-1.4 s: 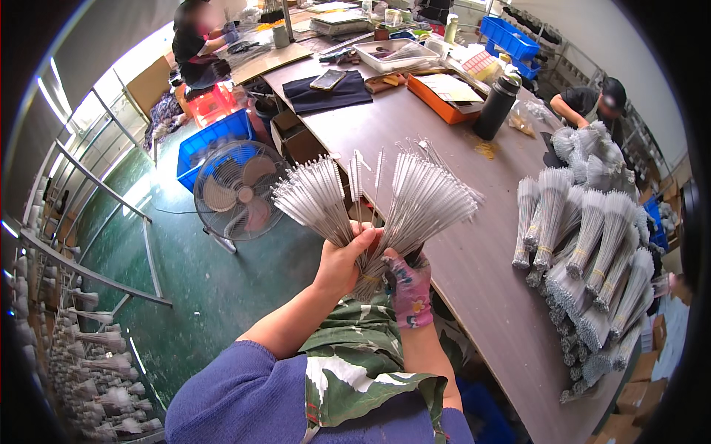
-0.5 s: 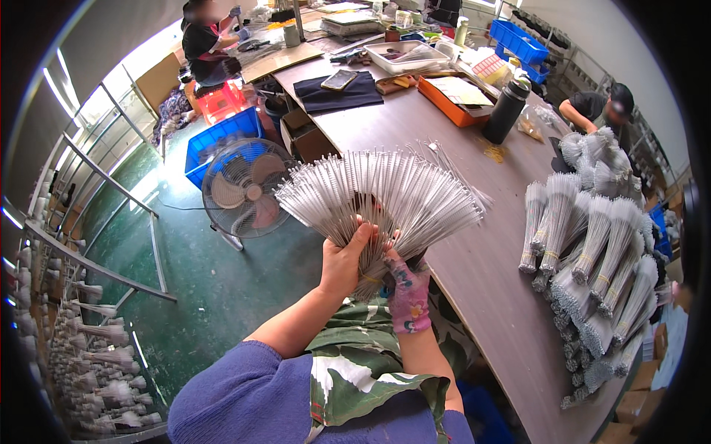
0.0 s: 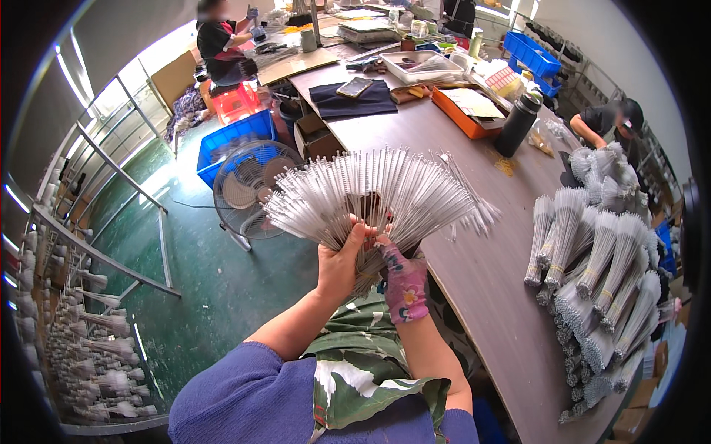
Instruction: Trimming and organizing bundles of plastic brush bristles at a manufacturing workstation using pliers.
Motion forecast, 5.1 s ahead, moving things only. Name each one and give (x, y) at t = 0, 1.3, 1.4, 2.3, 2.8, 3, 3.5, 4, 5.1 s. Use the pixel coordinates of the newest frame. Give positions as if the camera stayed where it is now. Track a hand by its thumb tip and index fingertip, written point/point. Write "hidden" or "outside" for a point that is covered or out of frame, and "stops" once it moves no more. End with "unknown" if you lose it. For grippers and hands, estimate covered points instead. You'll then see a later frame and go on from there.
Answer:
bundle of white wire brushes: (370, 211) (387, 211) (388, 213) (384, 220) (381, 218) (368, 217) (364, 219) (363, 216) (317, 201)
blue-handled snips: (409, 251) (427, 256) (428, 257) (423, 262) (424, 256) (418, 252) (417, 249) (417, 247) (399, 219)
left hand: (360, 229)/(359, 222) (383, 232)/(387, 219) (380, 231)/(384, 221) (377, 239)/(374, 221) (382, 238)/(385, 229) (381, 245)/(382, 234) (372, 240)/(377, 233) (381, 244)/(383, 230) (330, 218)/(336, 212)
right hand: (383, 240)/(391, 229) (402, 243)/(410, 231) (402, 244)/(410, 233) (400, 251)/(408, 240) (397, 247)/(404, 236) (394, 244)/(398, 233) (393, 242)/(396, 230) (394, 242)/(398, 227) (375, 218)/(376, 210)

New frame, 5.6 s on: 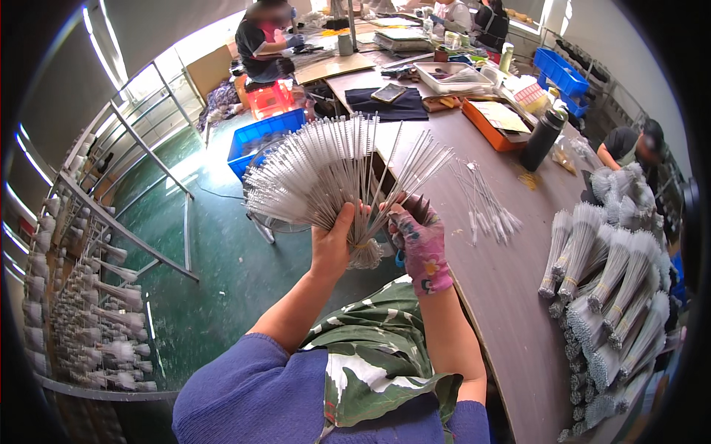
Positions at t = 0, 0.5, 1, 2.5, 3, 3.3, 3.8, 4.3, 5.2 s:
bundle of white wire brushes: (339, 189) (348, 192) (343, 194) (341, 204) (341, 205) (338, 198) (347, 201) (339, 200) (335, 197)
blue-handled snips: (417, 211) (423, 217) (418, 240) (402, 216) (406, 217) (426, 233) (406, 214) (414, 217) (417, 220)
left hand: (347, 206)/(352, 200) (366, 217)/(365, 208) (370, 219)/(360, 206) (374, 222)/(367, 212) (371, 224)/(362, 213) (370, 223)/(361, 213) (377, 229)/(371, 215) (368, 221)/(361, 215) (362, 221)/(353, 211)
right hand: (396, 206)/(396, 200) (402, 213)/(401, 204) (429, 215)/(394, 231) (411, 186)/(390, 196) (416, 188)/(394, 195) (433, 210)/(420, 207) (389, 210)/(388, 205) (395, 209)/(395, 203) (394, 213)/(397, 206)

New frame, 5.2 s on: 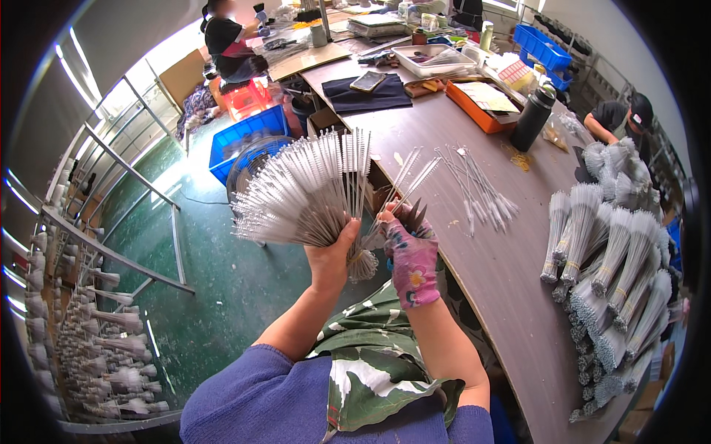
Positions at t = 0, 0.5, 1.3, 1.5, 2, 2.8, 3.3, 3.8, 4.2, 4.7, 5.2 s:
bundle of white wire brushes: (322, 202) (323, 201) (325, 201) (329, 201) (334, 204) (334, 203) (344, 203) (353, 205) (362, 204) (370, 204) (452, 273)
blue-handled snips: (412, 219) (405, 216) (407, 215) (401, 215) (405, 217) (408, 219) (405, 218) (408, 223) (414, 224) (431, 232) hidden
left hand: (353, 224)/(343, 214) (357, 226)/(345, 214) (362, 229)/(352, 215) (364, 230)/(354, 216) (360, 227)/(355, 219) (354, 225)/(350, 214) (367, 230)/(365, 214) (367, 228)/(366, 214) (371, 229)/(373, 217) (366, 228)/(376, 216) (420, 341)/(453, 316)
right hand: (387, 214)/(390, 205) (383, 212)/(385, 204) (386, 209)/(387, 202) (379, 211)/(378, 203) (384, 211)/(381, 207) (387, 213)/(384, 206) (382, 215)/(381, 210) (382, 221)/(384, 211) (389, 221)/(392, 211) (405, 225)/(406, 216) (435, 338)/(475, 301)

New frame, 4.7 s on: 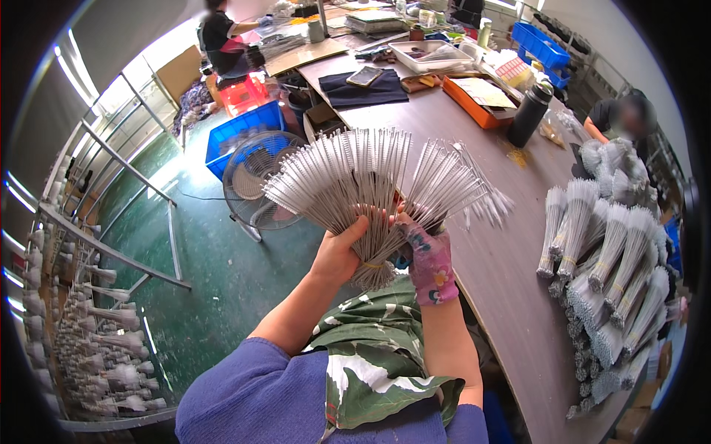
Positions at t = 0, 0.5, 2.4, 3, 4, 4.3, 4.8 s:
bundle of white wire brushes: (367, 198) (448, 266) (467, 431) hidden hidden hidden hidden
blue-handled snips: (429, 225) hidden outside (613, 323) hidden hidden (480, 344)
bundle of white wire brushes: (578, 223) (578, 223) (578, 223) (578, 223) (567, 265) (490, 298) (469, 301)
left hand: (363, 221)/(373, 209) (417, 334)/(449, 310) (464, 366)/(474, 354) (444, 349)/(457, 338) (462, 321)/(468, 317) (465, 323)/(471, 320) (460, 331)/(467, 317)
right hand: (403, 218)/(403, 210) (433, 331)/(471, 295) outside (610, 306)/(613, 302) (565, 287)/(560, 284) (460, 332)/(481, 325) (478, 348)/(482, 339)

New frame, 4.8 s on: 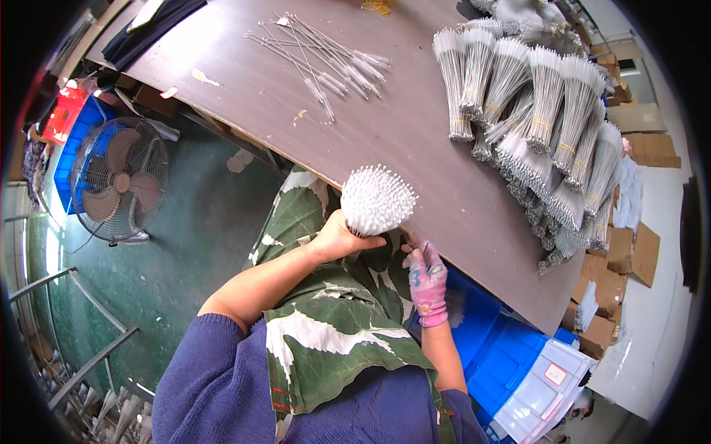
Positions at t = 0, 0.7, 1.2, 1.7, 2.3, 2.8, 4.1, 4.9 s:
blue-handled snips: (413, 244) (428, 257) (419, 261) (446, 235) (422, 249) (405, 257) (577, 228) (402, 240)
bundle of white wire brushes: (375, 205) (371, 227) (374, 229) (374, 231) (379, 232) (387, 226) (390, 225) (384, 227)
single white wire brush: hidden hidden hidden hidden hidden hidden (506, 199) (345, 51)
left hand: (382, 242)/(382, 220) (367, 235)/(376, 220) (366, 228)/(377, 215) (372, 233)/(375, 216) (371, 240)/(374, 216) (383, 244)/(374, 220) (387, 251)/(374, 218) (384, 249)/(371, 224)
right hand: (413, 251)/(413, 235) (436, 241)/(409, 250) (433, 246)/(403, 261) (426, 233)/(423, 224) (405, 252)/(409, 238) (406, 260)/(401, 236) (564, 193)/(570, 184) (387, 243)/(387, 226)

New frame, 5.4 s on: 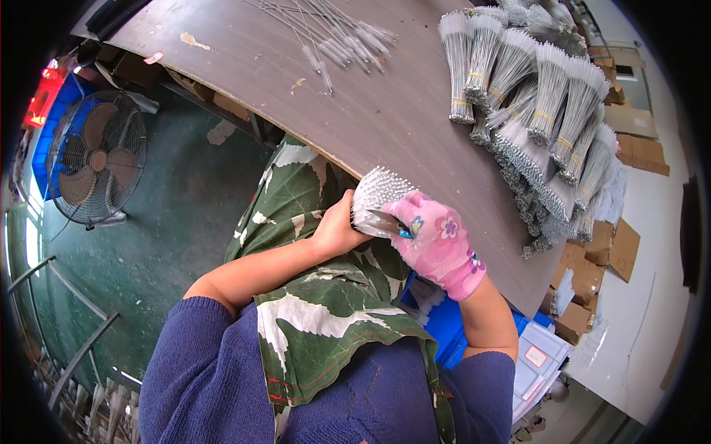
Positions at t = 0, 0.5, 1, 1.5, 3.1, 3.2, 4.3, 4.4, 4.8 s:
blue-handled snips: (394, 226) (573, 169) (429, 99) (431, 216) (415, 273) (415, 273) (409, 272) stops
bundle of white wire brushes: (380, 202) (377, 203) (376, 199) (387, 204) (403, 293) stops
single white wire brush: hidden (543, 91) (278, 19) stops
left hand: (379, 230)/(363, 200) (376, 237)/(370, 193) (366, 227)/(369, 213) (376, 236)/(377, 215) (395, 235)/(406, 228) (396, 235)/(405, 228) (388, 238)/(398, 236) stops
right hand: (398, 232)/(392, 210) (586, 131)/(582, 121) (420, 83)/(412, 77) (415, 213)/(414, 202) (418, 245)/(402, 260) (417, 245)/(401, 260) (404, 247)/(389, 261) stops

